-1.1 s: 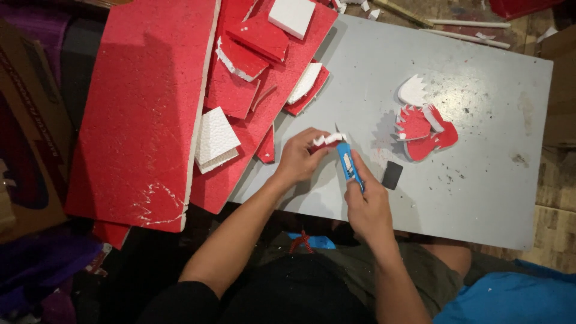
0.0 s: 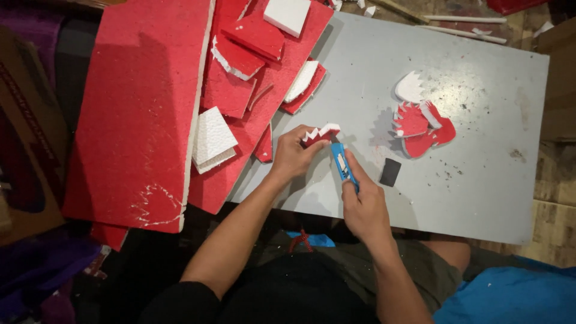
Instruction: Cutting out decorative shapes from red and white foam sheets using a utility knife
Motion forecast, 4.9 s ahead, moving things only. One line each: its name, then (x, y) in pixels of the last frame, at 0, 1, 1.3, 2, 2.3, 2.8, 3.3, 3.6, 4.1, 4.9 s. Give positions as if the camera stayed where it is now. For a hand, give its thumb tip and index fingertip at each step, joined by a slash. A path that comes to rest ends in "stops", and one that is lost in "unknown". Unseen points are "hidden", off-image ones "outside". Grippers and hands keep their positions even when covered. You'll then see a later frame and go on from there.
blue utility knife: (342, 164) (371, 151) (345, 122) (340, 165) (338, 164) (336, 164) (339, 170) (339, 166) (335, 154) (341, 166)
red spiky foam cutout: (320, 135) (315, 134) (306, 131) (314, 134) (313, 134) (314, 134) (319, 138) (320, 139) (324, 141) (318, 137)
left hand: (326, 142)/(321, 132) (323, 137)/(314, 120) (311, 130)/(303, 118) (322, 136)/(313, 127) (324, 132)/(317, 126) (324, 135)/(317, 127) (325, 140)/(320, 133) (325, 142)/(322, 134) (327, 143)/(327, 136) (324, 141)/(321, 130)
right hand: (350, 185)/(346, 154) (368, 170)/(372, 158) (339, 140)/(340, 129) (340, 181)/(345, 162) (338, 178)/(343, 160) (336, 179)/(342, 160) (342, 193)/(345, 170) (343, 188)/(346, 162) (342, 179)/(342, 150) (348, 185)/(349, 158)

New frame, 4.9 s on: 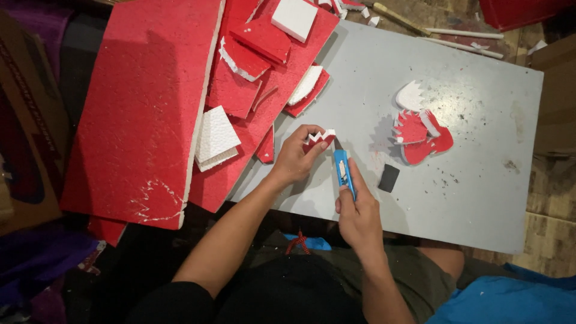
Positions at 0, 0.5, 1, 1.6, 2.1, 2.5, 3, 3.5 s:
blue utility knife: (343, 169) (344, 169) (343, 168) (358, 189) (358, 129) (367, 186) (352, 154) (374, 157)
red spiky foam cutout: (320, 140) (323, 144) (322, 143) (319, 140) (324, 154) (322, 149) (332, 159) (343, 162)
left hand: (326, 144)/(324, 133) (327, 150)/(324, 140) (326, 150)/(323, 139) (327, 145)/(321, 136) (332, 164)/(331, 146) (322, 143)/(325, 133) (331, 156)/(338, 145) (299, 173)/(301, 165)
right hand: (349, 188)/(350, 161) (349, 188)/(350, 161) (349, 187)/(347, 161) (360, 207)/(366, 183) (342, 145)/(353, 140) (355, 201)/(362, 196) (331, 164)/(342, 171) (349, 165)/(356, 172)

